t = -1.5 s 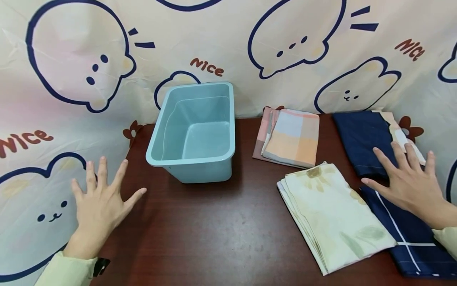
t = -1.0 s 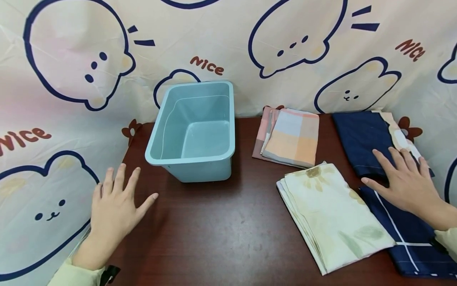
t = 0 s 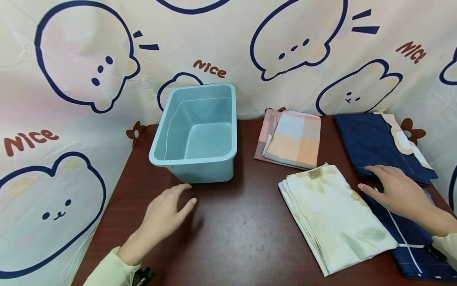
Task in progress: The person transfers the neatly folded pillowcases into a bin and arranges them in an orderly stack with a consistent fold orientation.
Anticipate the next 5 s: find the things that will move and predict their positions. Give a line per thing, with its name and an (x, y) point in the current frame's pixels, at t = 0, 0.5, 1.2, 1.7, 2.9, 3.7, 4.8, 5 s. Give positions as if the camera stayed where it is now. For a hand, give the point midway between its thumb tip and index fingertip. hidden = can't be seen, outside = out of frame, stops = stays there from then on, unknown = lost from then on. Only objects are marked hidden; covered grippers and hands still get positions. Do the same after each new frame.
left hand: (188, 192) (220, 202) (251, 209) (270, 213) (287, 211) (303, 214) (300, 199) (301, 201)
right hand: (358, 178) (353, 184) (345, 184) (344, 184) (342, 189) (341, 193) (343, 195) (345, 195)

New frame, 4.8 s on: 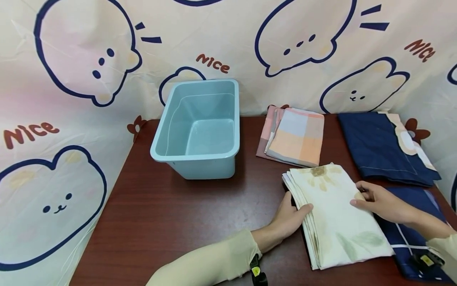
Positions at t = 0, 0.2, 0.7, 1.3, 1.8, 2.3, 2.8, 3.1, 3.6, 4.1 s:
cream floral pillowcase: (336, 214) (335, 214) (333, 211) (325, 206) (319, 202) (316, 197) (311, 191) (308, 189) (303, 183) (298, 175)
left hand: (302, 198) (302, 200) (298, 198) (291, 191) (284, 187) (279, 180) (273, 175) (270, 172) (265, 164) (261, 156)
right hand: (345, 195) (346, 195) (350, 192) (347, 187) (340, 183) (334, 181) (328, 177) (327, 175) (321, 170) (318, 161)

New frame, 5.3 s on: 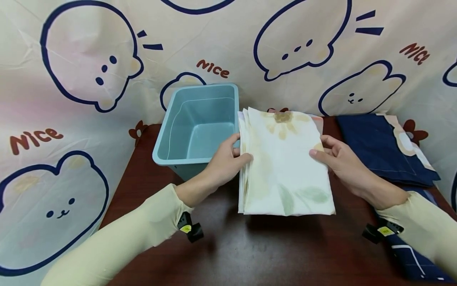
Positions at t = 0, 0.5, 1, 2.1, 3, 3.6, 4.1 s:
cream floral pillowcase: (283, 161) (278, 156) (271, 147) (245, 136) (225, 128) (213, 122) (206, 120)
left hand: (246, 143) (240, 136) (232, 128) (208, 116) (190, 108) (179, 105) (175, 98)
right hand: (304, 147) (299, 141) (292, 133) (269, 120) (250, 114) (236, 110) (230, 106)

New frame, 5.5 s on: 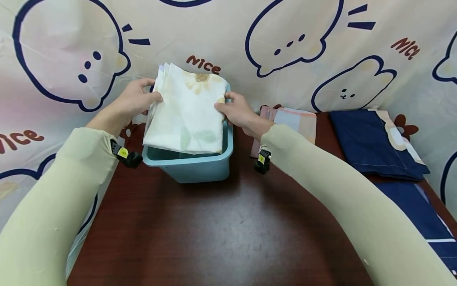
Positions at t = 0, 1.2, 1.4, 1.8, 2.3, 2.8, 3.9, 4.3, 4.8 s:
cream floral pillowcase: (187, 111) (193, 124) (192, 126) (192, 129) (194, 130) (194, 130) (206, 137) stops
left hand: (155, 87) (165, 108) (167, 112) (170, 118) (173, 120) (175, 118) (177, 113) (178, 112) (183, 116)
right hand: (212, 100) (204, 113) (203, 117) (202, 124) (205, 125) (207, 125) (203, 115) (203, 117) (205, 122)

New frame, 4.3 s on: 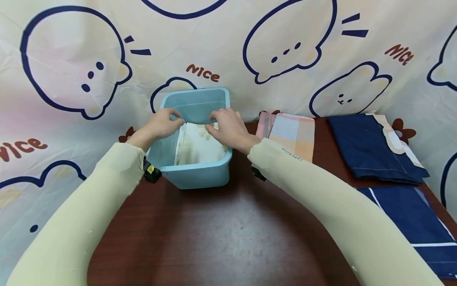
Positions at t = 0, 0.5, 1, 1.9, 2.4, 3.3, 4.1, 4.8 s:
left hand: (178, 119) (183, 122) (186, 121) (194, 124) (202, 126) (231, 144) (266, 158) (276, 155)
right hand: (202, 123) (205, 128) (204, 136) (219, 151) (233, 158) (259, 167) (279, 166) (296, 152)

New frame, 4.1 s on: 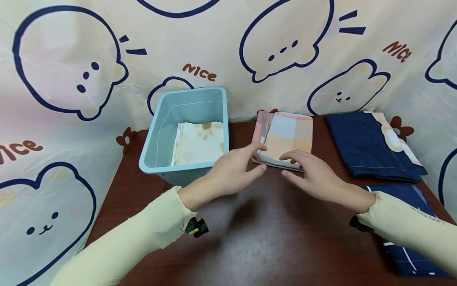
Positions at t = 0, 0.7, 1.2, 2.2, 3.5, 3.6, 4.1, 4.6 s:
pastel plaid pillowcase: (284, 138) (284, 138) (284, 138) (284, 138) (286, 140) (286, 140) (288, 141) (296, 146)
left hand: (262, 158) (273, 154) (268, 143) (266, 143) (272, 148) (273, 147) (271, 137) (272, 141)
right hand: (277, 166) (294, 152) (298, 148) (304, 143) (306, 141) (307, 141) (308, 143) (312, 151)

